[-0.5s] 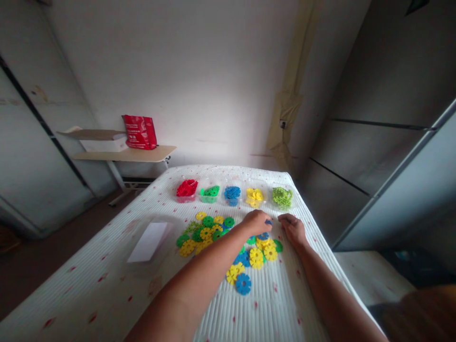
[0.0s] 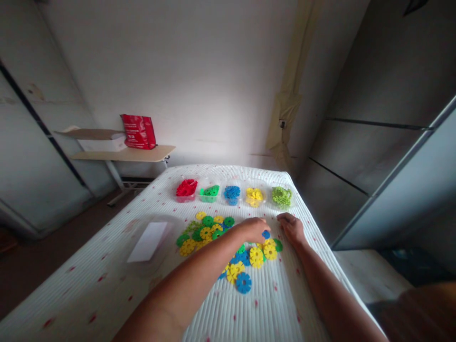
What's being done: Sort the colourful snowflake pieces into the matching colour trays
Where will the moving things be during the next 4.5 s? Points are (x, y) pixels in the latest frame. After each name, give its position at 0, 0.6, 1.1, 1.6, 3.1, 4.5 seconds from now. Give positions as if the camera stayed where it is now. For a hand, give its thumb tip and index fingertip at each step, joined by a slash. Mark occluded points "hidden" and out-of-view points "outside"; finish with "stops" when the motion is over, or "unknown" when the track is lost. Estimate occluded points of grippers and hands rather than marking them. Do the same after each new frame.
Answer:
small bunch of blue snowflake pieces: (266, 234) (248, 230) (251, 232) (234, 192) hidden hidden
left hand: (263, 242)/(270, 236) (246, 235)/(251, 228) (248, 237)/(251, 231) (231, 194)/(234, 188) (205, 237)/(209, 228) (204, 237)/(209, 228)
right hand: (282, 221)/(277, 220) (281, 221)/(276, 220) (281, 221)/(276, 220) (280, 221)/(275, 221) (250, 223)/(249, 216) (249, 229)/(246, 222)

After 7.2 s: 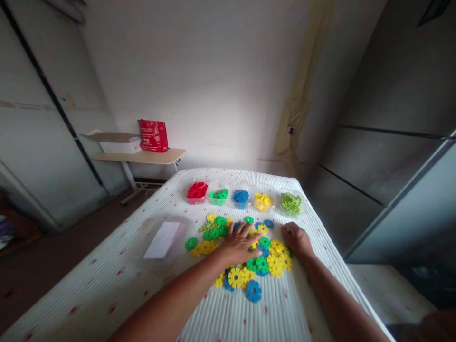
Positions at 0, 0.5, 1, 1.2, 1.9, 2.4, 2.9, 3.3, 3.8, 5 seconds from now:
green snowflake piece: hidden hidden (264, 251) (265, 245) (294, 248) (285, 249) (286, 252) (285, 251) (288, 245) (265, 238)
left hand: (260, 254)/(261, 235) (253, 257)/(256, 237) (215, 256)/(223, 240) (216, 256)/(222, 240) (216, 255)/(220, 243) stops
right hand: (285, 229)/(280, 231) (284, 229)/(281, 230) (272, 242)/(264, 233) (270, 249)/(257, 238) (297, 254)/(291, 245) (290, 258)/(280, 246) (298, 255)/(288, 245) (291, 255)/(284, 245) (291, 250)/(288, 245) (269, 244)/(264, 236)

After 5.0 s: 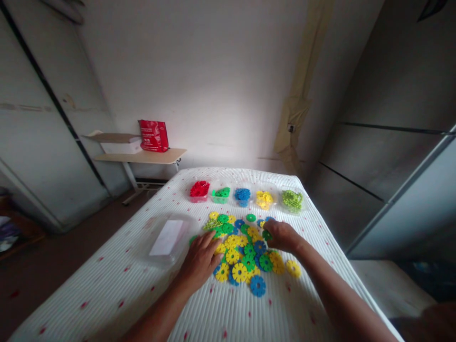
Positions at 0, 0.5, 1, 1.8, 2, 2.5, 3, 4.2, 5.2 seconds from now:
green snowflake piece: (267, 235) (237, 198) hidden hidden hidden hidden hidden hidden hidden
lime green snowflake pieces: (211, 225) (211, 225) (211, 225) (211, 225) (211, 225) (211, 225) hidden (287, 206) (297, 198)
left hand: (219, 253)/(222, 241) (218, 252)/(221, 240) (218, 255)/(222, 239) (220, 256)/(228, 242) (222, 260)/(231, 244) (236, 262)/(244, 245) (209, 227)/(215, 224) (243, 229)/(248, 225) (235, 231)/(242, 232)
right hand: (271, 240)/(266, 232) (238, 203)/(236, 198) (241, 193)/(240, 193) (284, 225)/(280, 226) (283, 226)/(280, 227) (283, 226)/(280, 227) (284, 226)/(281, 228) (292, 211)/(290, 212) (302, 199)/(300, 200)

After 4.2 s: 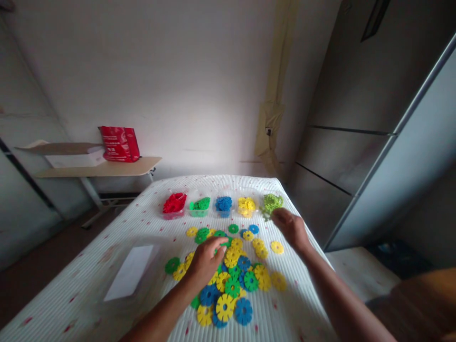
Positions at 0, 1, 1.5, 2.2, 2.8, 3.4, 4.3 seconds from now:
lime green snowflake pieces: (269, 213) (278, 202) hidden hidden hidden hidden hidden
left hand: (223, 246)/(229, 240) (215, 250)/(223, 249) (215, 250)/(222, 249) (208, 311)/(211, 269) (209, 311)/(213, 272) (187, 284)/(199, 278) (197, 257)/(206, 249)
right hand: (273, 218)/(272, 219) (282, 203)/(281, 204) (293, 198)/(293, 201) (272, 260)/(270, 241) (238, 256)/(237, 239) (266, 235)/(263, 234) (258, 249)/(258, 244)

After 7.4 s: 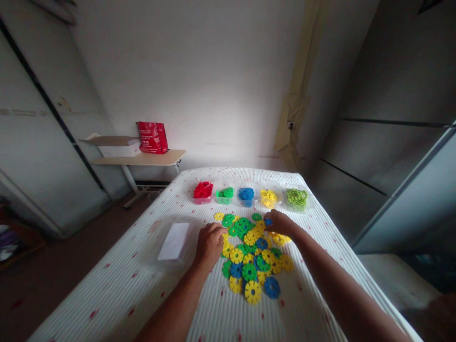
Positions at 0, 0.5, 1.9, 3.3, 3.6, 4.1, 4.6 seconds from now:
blue snowflake piece: (269, 222) (264, 212) hidden hidden hidden hidden hidden
green snowflake piece: (228, 220) (228, 220) (228, 220) (227, 215) (229, 203) hidden hidden
left hand: (218, 236)/(227, 234) (219, 235)/(228, 234) (219, 238)/(227, 237) (227, 219)/(231, 219) (224, 203)/(227, 200) (230, 204)/(234, 202) (222, 236)/(229, 231)
right hand: (267, 230)/(265, 221) (267, 215)/(266, 214) (248, 223)/(243, 216) (279, 224)/(276, 226) (279, 224)/(276, 226) (281, 223)/(276, 225) (284, 241)/(278, 233)

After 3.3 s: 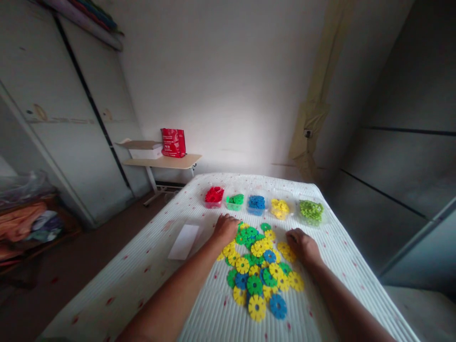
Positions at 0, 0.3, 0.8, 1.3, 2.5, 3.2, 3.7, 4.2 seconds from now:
green snowflake piece: (236, 222) (238, 210) hidden hidden hidden hidden hidden hidden
yellow snowflake piece: (284, 248) (284, 248) (284, 248) (289, 249) (286, 250) (293, 216) hidden hidden
left hand: (236, 227)/(240, 227) (233, 210)/(237, 207) (239, 211)/(244, 210) (230, 243)/(237, 239) (231, 243)/(237, 239) (230, 244)/(237, 240) (239, 247)/(248, 231) (241, 245)/(255, 234)
right hand: (290, 237)/(287, 240) (290, 237)/(287, 240) (292, 237)/(287, 238) (295, 256)/(289, 247) (291, 257)/(283, 250) (295, 219)/(290, 213) (292, 238)/(289, 241) (292, 238)/(289, 241)

